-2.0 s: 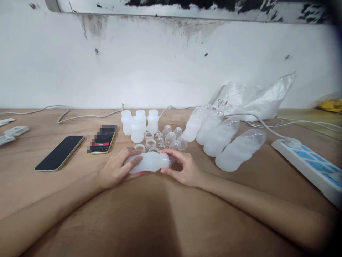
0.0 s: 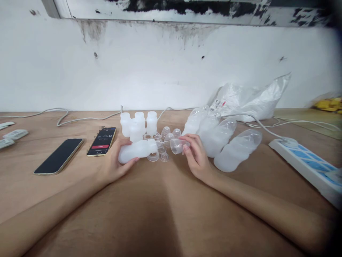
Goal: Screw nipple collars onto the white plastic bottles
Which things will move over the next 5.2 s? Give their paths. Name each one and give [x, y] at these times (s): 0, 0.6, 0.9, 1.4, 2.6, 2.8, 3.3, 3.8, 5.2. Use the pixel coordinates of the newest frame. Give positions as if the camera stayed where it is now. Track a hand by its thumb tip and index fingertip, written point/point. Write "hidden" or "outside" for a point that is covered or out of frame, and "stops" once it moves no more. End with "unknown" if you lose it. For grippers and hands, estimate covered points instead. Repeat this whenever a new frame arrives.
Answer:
white plastic bottle: [136, 151] [141, 155] [140, 155] [140, 158] [142, 162] [142, 161] [200, 128] [197, 139] [196, 138]
collar with clear nipple: [155, 146] [160, 152] [160, 153] [160, 156] [163, 160] [163, 158] [213, 113] [204, 121] [201, 121]
clear dome cap: [178, 146] [170, 153] [168, 153] [167, 156] [169, 160] [171, 158] [218, 109] [206, 116] [203, 115]
left hand: [136, 157]/[132, 144] [139, 164]/[137, 149] [139, 165]/[137, 149] [140, 167]/[138, 151] [143, 172]/[141, 155] [142, 170]/[141, 153] [139, 169]/[144, 158] [140, 168]/[146, 158] [143, 188]/[153, 175]
right hand: [185, 146]/[178, 139] [174, 158]/[168, 146] [172, 160]/[166, 147] [171, 162]/[166, 150] [169, 167]/[165, 152] [169, 167]/[165, 151] [209, 115]/[211, 100] [201, 125]/[204, 116] [164, 195]/[152, 176]

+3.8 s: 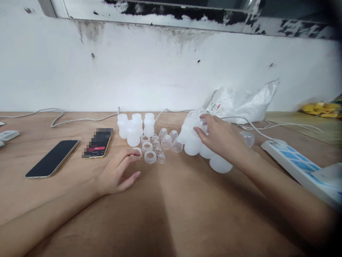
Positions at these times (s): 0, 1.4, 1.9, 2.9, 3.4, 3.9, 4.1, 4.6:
translucent collar ring: [150, 156] [150, 156] [150, 156] [149, 162] [148, 155] [148, 151] [147, 150] [148, 152]
clear silicone nipple: [161, 158] [161, 158] [161, 158] [162, 160] [162, 166] [160, 158] [160, 157] [156, 157]
left hand: [137, 171]/[143, 161] [140, 191]/[150, 177] [140, 188]/[149, 179] [147, 166]/[150, 162] [145, 162]/[147, 159] [144, 160]/[146, 156] [143, 158]/[144, 154] [145, 160]/[147, 156]
right hand: [198, 128]/[200, 119] [161, 197]/[149, 178] [162, 189]/[152, 175] [163, 158]/[162, 160] [162, 171]/[158, 167] [159, 161]/[154, 156] [155, 161]/[157, 155] [157, 165]/[152, 154]

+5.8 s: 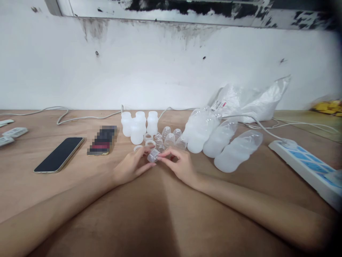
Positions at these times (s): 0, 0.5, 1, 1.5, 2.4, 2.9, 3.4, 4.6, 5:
translucent collar ring: [153, 156] [153, 157] [150, 167] [150, 165] [150, 166] [149, 166] [148, 163] [154, 155] [154, 156]
clear silicone nipple: [155, 156] [155, 155] [152, 166] [152, 165] [154, 166] [155, 165] [154, 164] [161, 156] [160, 156]
left hand: [153, 164]/[155, 149] [148, 159]/[153, 156] [147, 162]/[152, 161] [155, 172]/[157, 160] [154, 174]/[156, 160] [152, 174]/[155, 162] [153, 172]/[154, 159] [136, 142]/[129, 132] [138, 138]/[132, 131]
right hand: [159, 157]/[160, 158] [155, 163]/[155, 149] [155, 163]/[158, 170] [156, 165]/[160, 171] [160, 166]/[167, 174] [161, 164]/[169, 171] [161, 167]/[170, 175] [160, 160]/[155, 146] [162, 159]/[151, 150]

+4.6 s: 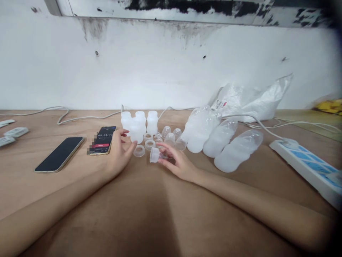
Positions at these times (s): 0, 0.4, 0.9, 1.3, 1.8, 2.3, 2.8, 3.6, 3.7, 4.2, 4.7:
translucent collar ring: [154, 155] [154, 156] [155, 157] [162, 151] [165, 149] [164, 155] [162, 157] [162, 158] [162, 159] [164, 161] [162, 154]
clear silicone nipple: [160, 156] [160, 156] [161, 157] [165, 151] [169, 149] [169, 154] [168, 156] [169, 158] [169, 158] [170, 161] [169, 154]
white plastic bottle: [137, 131] [137, 132] [136, 132] [140, 140] [143, 156] [144, 159] [144, 161] [144, 160] [144, 160] [146, 162] [143, 157]
left hand: [136, 142]/[129, 132] [138, 138]/[132, 131] [136, 138]/[130, 131] [138, 149]/[136, 137] [139, 164]/[144, 148] [140, 167]/[148, 151] [139, 168]/[147, 152] [140, 169]/[146, 154] [140, 169]/[146, 155] [142, 169]/[148, 157] [141, 165]/[145, 151]
right hand: [159, 160]/[155, 146] [161, 159]/[150, 150] [163, 159]/[150, 152] [160, 159]/[158, 145] [163, 158]/[165, 143] [162, 165]/[161, 149] [165, 162]/[161, 153] [160, 167]/[161, 153] [160, 167]/[162, 155] [161, 160]/[169, 165] [164, 164]/[161, 145]

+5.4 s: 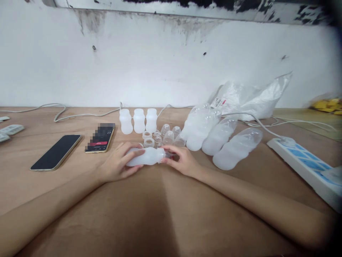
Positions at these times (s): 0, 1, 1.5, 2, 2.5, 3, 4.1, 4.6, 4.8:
translucent collar ring: [161, 155] [161, 155] [160, 154] [161, 155] [162, 158] [163, 158] [151, 138] [152, 141] [154, 143]
clear silicone nipple: [167, 154] [168, 155] [167, 154] [168, 155] [169, 158] [170, 158] [157, 133] [159, 136] [160, 139]
white plastic bottle: [143, 156] [143, 157] [143, 156] [143, 157] [144, 158] [145, 158] [137, 147] [137, 149] [138, 150]
left hand: [139, 165]/[145, 152] [139, 165]/[145, 152] [140, 164]/[144, 150] [140, 165]/[144, 150] [141, 165]/[148, 155] [141, 165]/[145, 154] [136, 154]/[133, 146] [137, 155]/[134, 146] [139, 156]/[136, 147]
right hand: [160, 160]/[159, 151] [161, 162]/[159, 149] [161, 161]/[159, 145] [160, 163]/[159, 148] [161, 165]/[160, 153] [169, 161]/[161, 150] [173, 143]/[167, 134] [182, 137]/[179, 129] [179, 140]/[176, 133]

